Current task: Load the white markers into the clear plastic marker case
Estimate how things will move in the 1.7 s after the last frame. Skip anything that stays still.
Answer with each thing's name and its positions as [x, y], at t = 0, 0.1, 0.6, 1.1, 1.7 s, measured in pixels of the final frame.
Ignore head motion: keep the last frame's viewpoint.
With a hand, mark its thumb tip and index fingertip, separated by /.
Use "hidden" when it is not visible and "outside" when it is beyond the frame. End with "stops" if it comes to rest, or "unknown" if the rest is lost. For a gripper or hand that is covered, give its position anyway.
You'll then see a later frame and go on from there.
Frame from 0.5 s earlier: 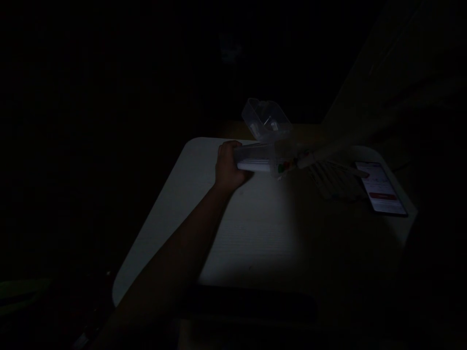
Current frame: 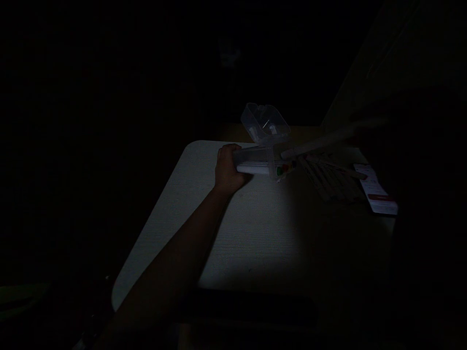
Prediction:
white marker: hidden hidden [284, 158] [272, 158] [266, 158]

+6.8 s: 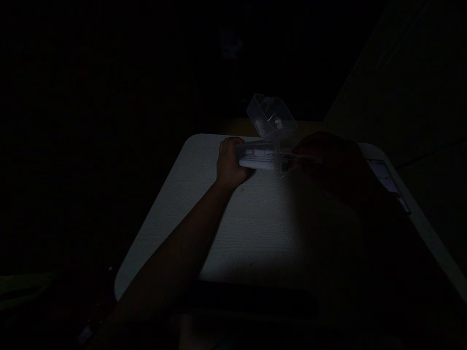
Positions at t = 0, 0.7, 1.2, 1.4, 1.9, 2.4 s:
white marker: [285, 156] [270, 156] [265, 155] stops
right hand: [302, 160]/[288, 155] [294, 163]/[281, 158] [293, 169]/[277, 156] [294, 169]/[277, 155] [295, 163]/[281, 155] [294, 164]/[279, 154]

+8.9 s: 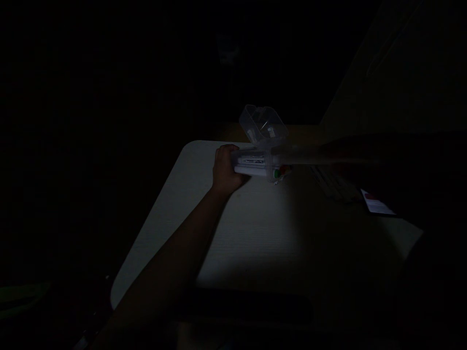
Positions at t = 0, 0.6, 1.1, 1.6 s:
bunch of white markers: hidden [282, 160] [260, 161] [258, 159]

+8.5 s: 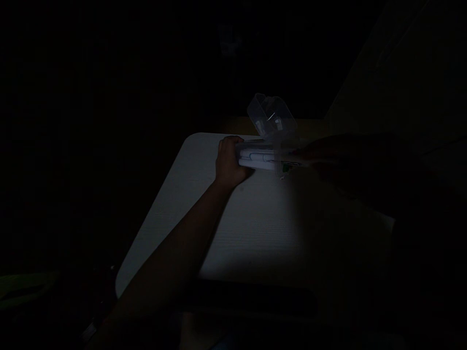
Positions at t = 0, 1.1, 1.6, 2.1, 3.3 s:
white marker: [293, 158] [279, 161] [280, 159] [276, 160] [267, 159]
right hand: [315, 163]/[295, 159] [302, 168]/[281, 157] [302, 165]/[287, 154] [300, 165]/[286, 157] [294, 166]/[279, 158]

